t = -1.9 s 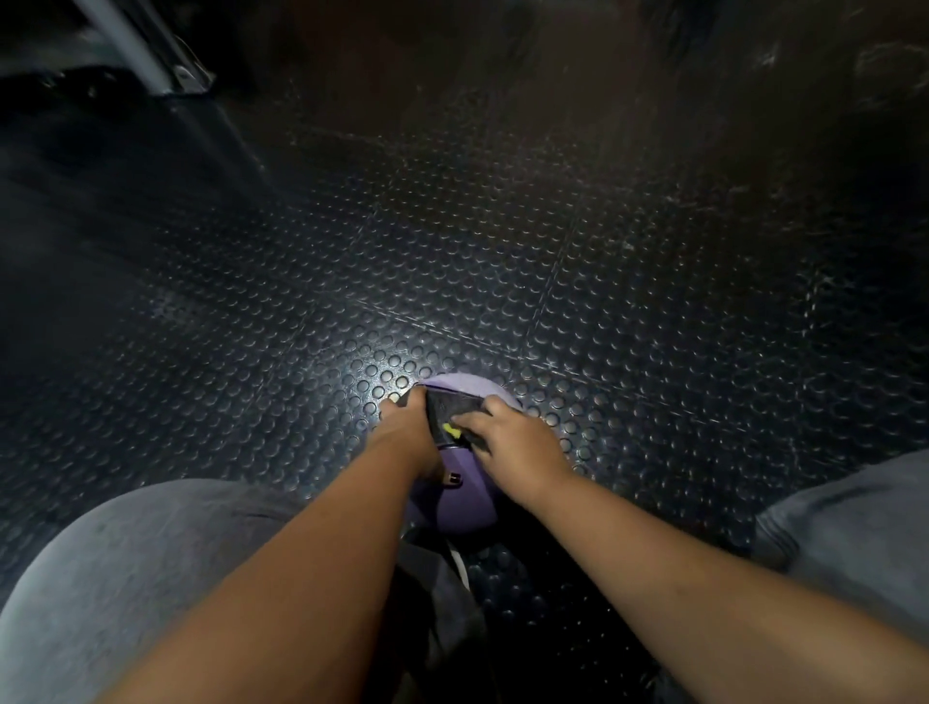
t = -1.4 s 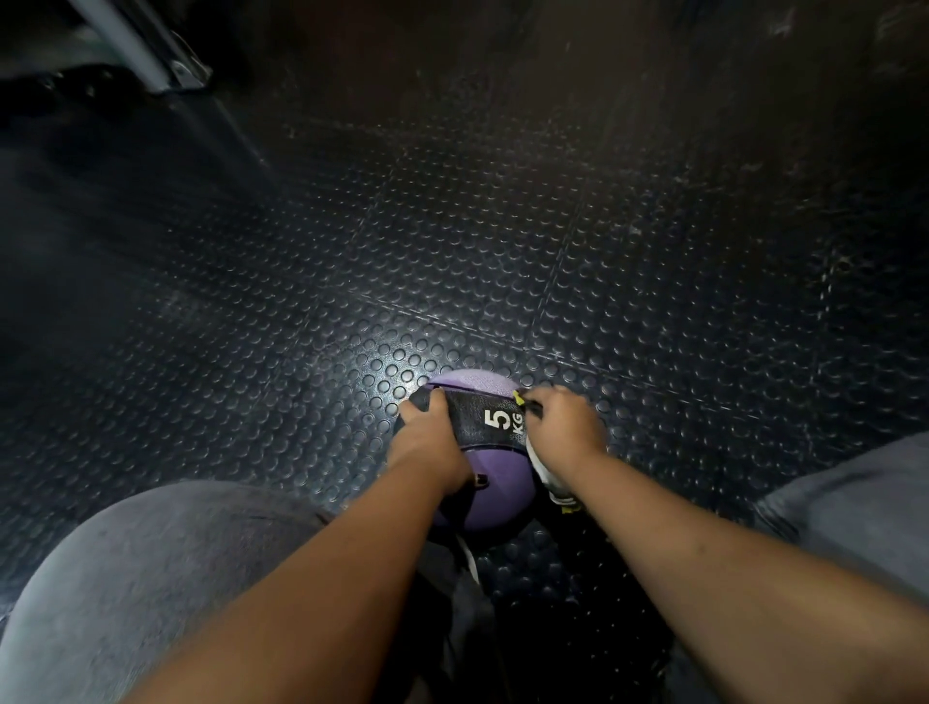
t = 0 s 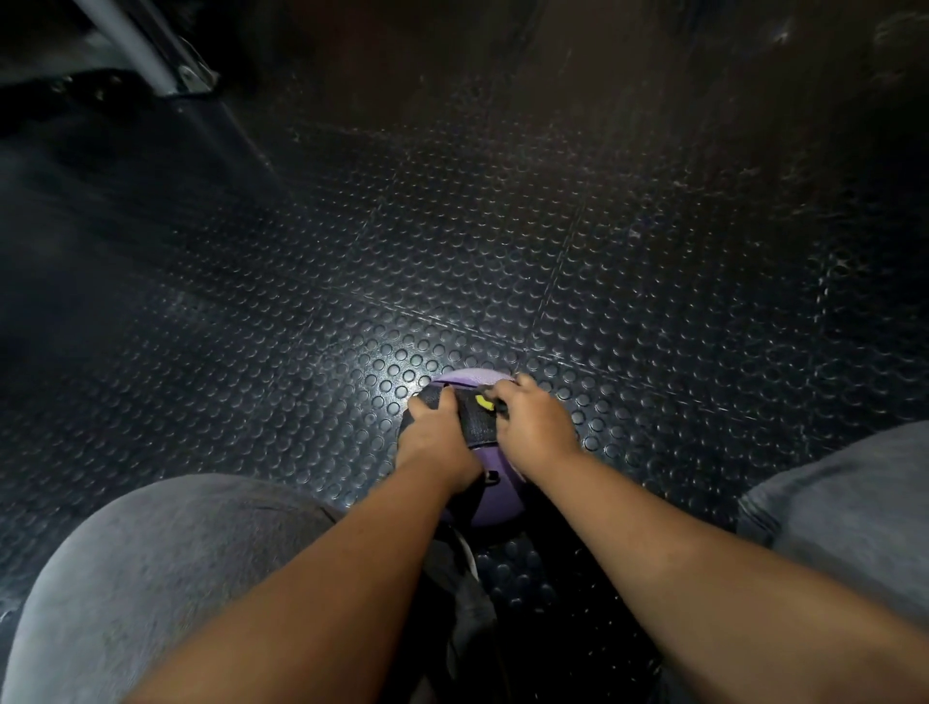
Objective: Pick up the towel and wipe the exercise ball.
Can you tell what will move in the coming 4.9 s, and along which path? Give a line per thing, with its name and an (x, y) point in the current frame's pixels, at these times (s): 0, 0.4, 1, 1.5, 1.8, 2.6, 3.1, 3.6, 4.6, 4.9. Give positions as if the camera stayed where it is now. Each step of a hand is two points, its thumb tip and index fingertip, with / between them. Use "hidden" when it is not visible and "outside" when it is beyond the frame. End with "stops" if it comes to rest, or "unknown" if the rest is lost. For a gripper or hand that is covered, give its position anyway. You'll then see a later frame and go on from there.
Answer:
purple and black 5 kg medicine ball: (478, 446) (479, 445) (479, 445) (479, 445) (478, 445) (458, 437) stops
white and dark towel with yellow trim: (492, 405) (554, 480) (506, 415) (531, 464) (504, 410) (474, 408) (540, 491) (470, 416) (455, 412) (502, 425)
left hand: (477, 468)/(448, 390) (483, 472)/(441, 386) (477, 458)/(447, 386) (486, 471)/(449, 386) (481, 465)/(450, 386) (462, 460)/(424, 381) (461, 444)/(423, 375) (455, 437)/(430, 383) (452, 431)/(434, 386) (474, 453)/(431, 381)
right hand: (504, 415)/(487, 393) (542, 420)/(532, 406) (514, 416)/(495, 395) (517, 412)/(504, 398) (514, 413)/(496, 392) (482, 414)/(462, 385) (536, 436)/(527, 426) (464, 427)/(466, 409) (452, 418)/(455, 397) (504, 440)/(502, 419)

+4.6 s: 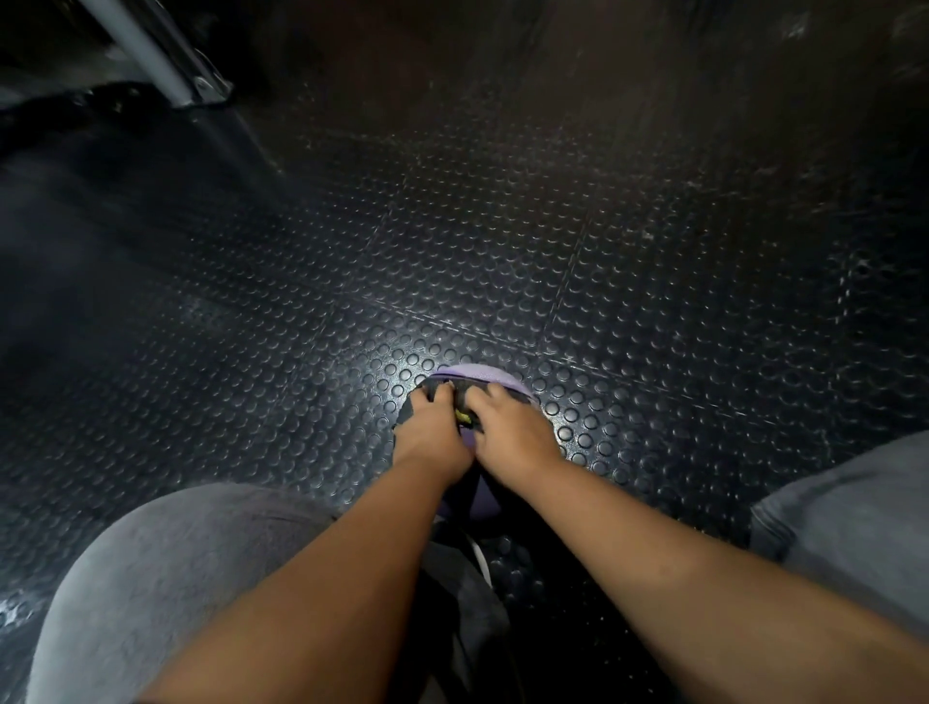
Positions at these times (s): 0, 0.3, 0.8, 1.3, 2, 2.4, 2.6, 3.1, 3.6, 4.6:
purple and black 5 kg medicine ball: (472, 440) (475, 439) (468, 437) (470, 438) (463, 429) (447, 431) (441, 431) (449, 429) (452, 440) (434, 432)
white and dark towel with yellow trim: (467, 418) (516, 430) (538, 486) (508, 424) (559, 472) (505, 418) (553, 507) (482, 442) (549, 473) (446, 417)
left hand: (465, 437)/(446, 391) (487, 459)/(443, 387) (484, 457)/(437, 384) (484, 455)/(437, 387) (483, 424)/(423, 385) (462, 446)/(398, 391) (453, 448)/(394, 390) (456, 441)/(401, 372) (468, 460)/(395, 379) (444, 443)/(386, 377)
right hand: (464, 423)/(468, 402) (518, 445)/(515, 425) (533, 435)/(529, 420) (513, 439)/(515, 421) (555, 416)/(550, 396) (511, 425)/(496, 405) (547, 450)/(535, 437) (481, 429)/(471, 405) (544, 410)/(542, 392) (459, 421)/(441, 408)

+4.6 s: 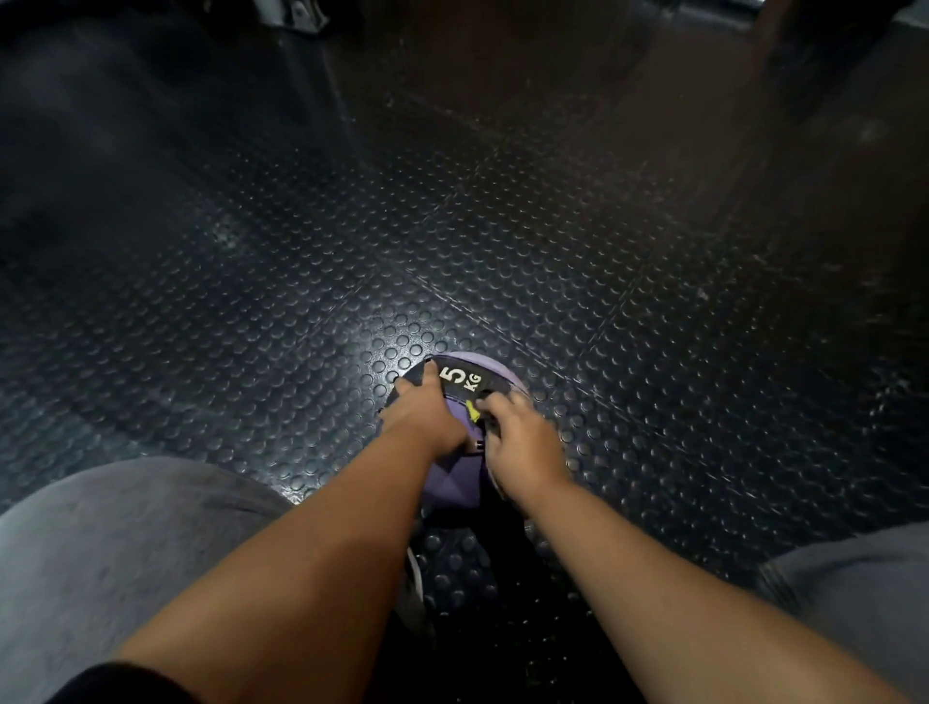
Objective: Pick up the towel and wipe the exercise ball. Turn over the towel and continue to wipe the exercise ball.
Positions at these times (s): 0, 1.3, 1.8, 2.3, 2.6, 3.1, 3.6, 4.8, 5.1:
purple and black 5 kg medicine ball: (460, 428) (467, 448) (455, 458) (455, 452) (454, 450) (454, 450) (457, 452) (463, 510) (463, 510)
white and dark towel with yellow trim: (480, 417) (588, 500) (473, 441) (513, 431) (527, 494) (494, 421) (566, 521) (559, 400) (547, 402)
left hand: (469, 442)/(425, 358) (484, 472)/(411, 390) (469, 446)/(389, 422) (471, 441)/(396, 418) (471, 437)/(396, 413) (471, 436)/(401, 412) (473, 432)/(395, 410) (534, 379)/(535, 381) (521, 342)/(513, 356)
right hand: (493, 425)/(477, 406) (585, 423)/(584, 413) (483, 452)/(464, 418) (526, 435)/(513, 405) (531, 427)/(523, 423) (506, 433)/(492, 398) (568, 458)/(564, 446) (607, 362)/(584, 364) (511, 452)/(532, 341)

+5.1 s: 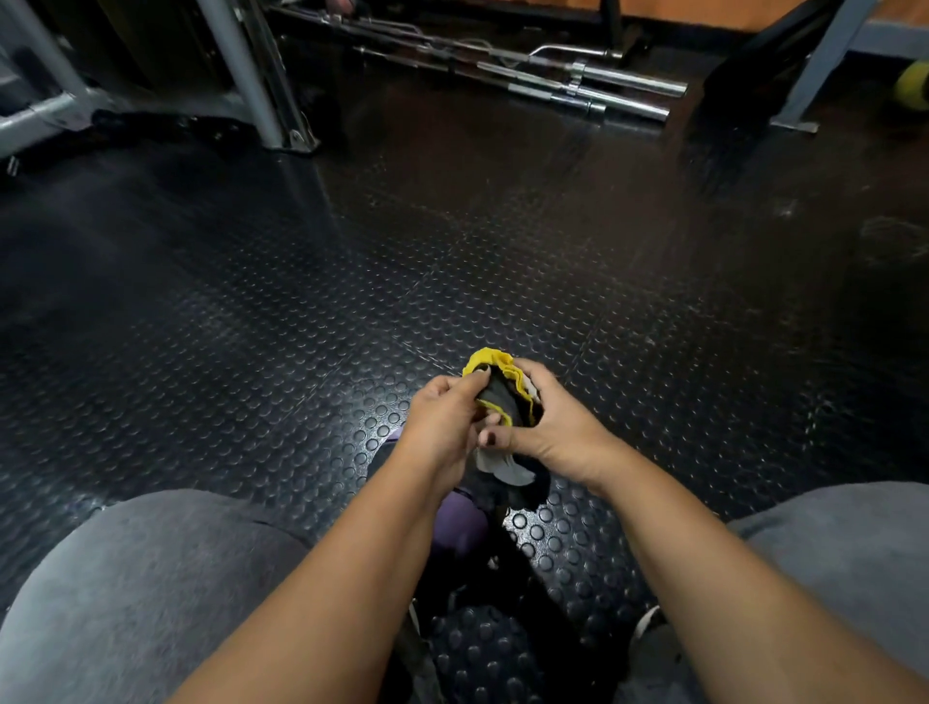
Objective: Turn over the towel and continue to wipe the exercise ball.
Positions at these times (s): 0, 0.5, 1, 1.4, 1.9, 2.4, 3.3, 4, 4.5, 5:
purple and black 5 kg medicine ball: (449, 502) (447, 488) (440, 482) (443, 479) (443, 482) (452, 481) (441, 482) (444, 478) (440, 480) (438, 473)
white and dark towel with yellow trim: (505, 412) (551, 450) (496, 468) (522, 509) (469, 453) (507, 498) (507, 496) (470, 465) (461, 442) (517, 497)
left hand: (483, 372)/(478, 383) (446, 428)/(424, 424) (456, 492)/(411, 456) (451, 489)/(415, 452) (455, 495)/(420, 455) (472, 498)/(433, 457) (463, 495)/(418, 455) (457, 505)/(425, 452) (445, 500)/(418, 454) (447, 491)/(409, 438)
right hand: (476, 441)/(489, 368) (549, 394)/(531, 402) (496, 453)/(479, 432) (532, 497)/(514, 476) (469, 459)/(453, 433) (515, 470)/(502, 442) (501, 460)/(503, 440) (477, 493)/(460, 462) (460, 455)/(450, 433) (514, 478)/(508, 468)

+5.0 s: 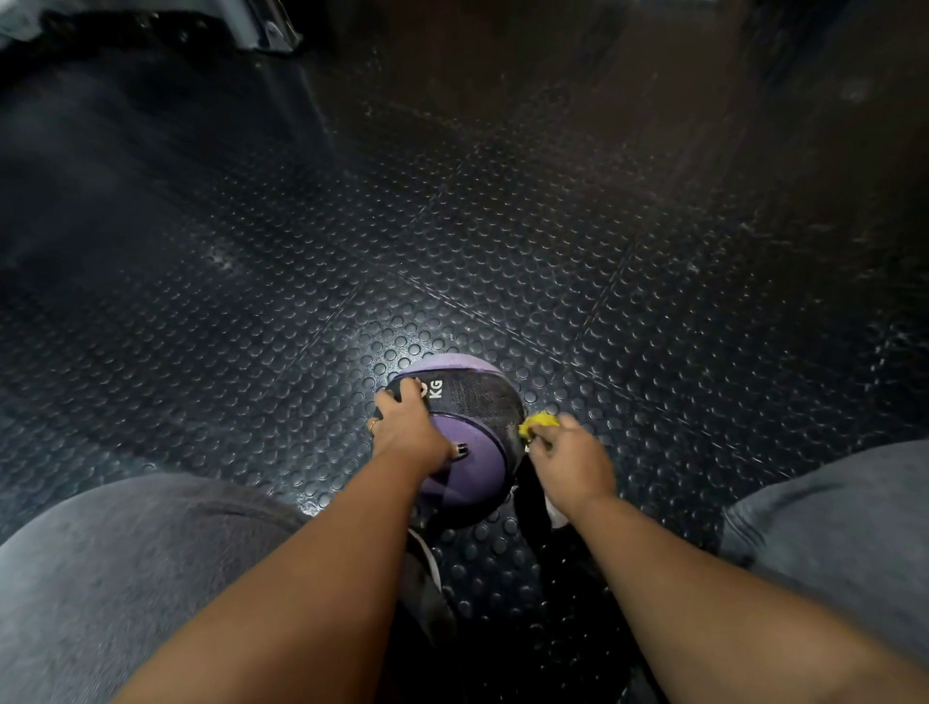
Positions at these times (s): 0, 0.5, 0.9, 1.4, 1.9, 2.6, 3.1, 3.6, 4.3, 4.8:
white and dark towel with yellow trim: (540, 454) (482, 393) (470, 400) (468, 423) (521, 415) (531, 461) (480, 394) (476, 392) (511, 468) (493, 428)
left hand: (462, 450)/(418, 392) (458, 451)/(411, 395) (462, 464)/(411, 410) (458, 434)/(404, 402) (451, 446)/(409, 371) (438, 446)/(400, 397) (450, 447)/(406, 397) (460, 452)/(421, 401) (472, 465)/(437, 410) (455, 458)/(423, 402)
right hand: (537, 435)/(530, 423) (483, 401)/(472, 379) (472, 415)/(459, 392) (472, 453)/(459, 427) (523, 400)/(521, 379) (534, 458)/(526, 452) (480, 409)/(471, 391) (482, 408)/(468, 377) (520, 413)/(512, 402) (496, 451)/(482, 431)

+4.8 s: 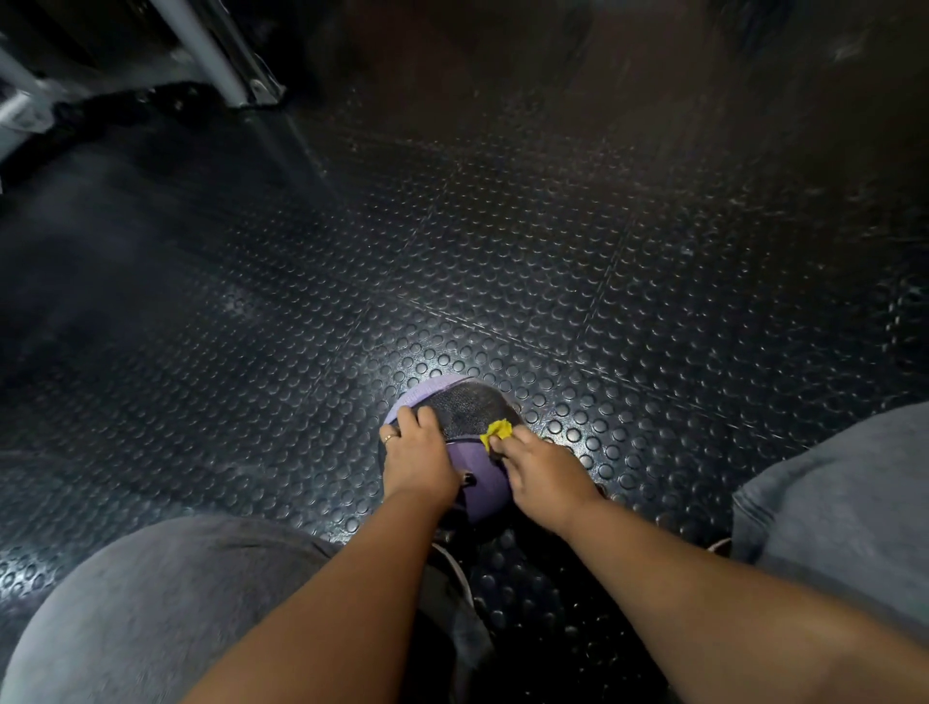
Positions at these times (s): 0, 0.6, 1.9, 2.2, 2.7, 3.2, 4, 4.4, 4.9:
purple and black 5 kg medicine ball: (456, 447) (459, 448) (468, 453) (461, 451) (467, 452) (464, 452) (447, 442) (436, 440) (435, 436)
white and dark towel with yellow trim: (498, 437) (485, 414) (548, 455) (489, 397) (508, 402) (540, 459) (557, 466) (457, 401) (532, 448)
left hand: (465, 470)/(428, 420) (478, 475)/(440, 423) (495, 502)/(460, 433) (485, 502)/(456, 433) (491, 506)/(463, 433) (481, 505)/(460, 441) (426, 462)/(406, 406) (438, 465)/(398, 406) (430, 451)/(389, 403)
right hand: (504, 458)/(488, 441) (498, 434)/(482, 417) (551, 414)/(532, 401) (496, 397)/(482, 391) (517, 406)/(506, 396) (539, 403)/(526, 396) (568, 445)/(557, 435) (472, 427)/(446, 397) (536, 431)/(526, 411)

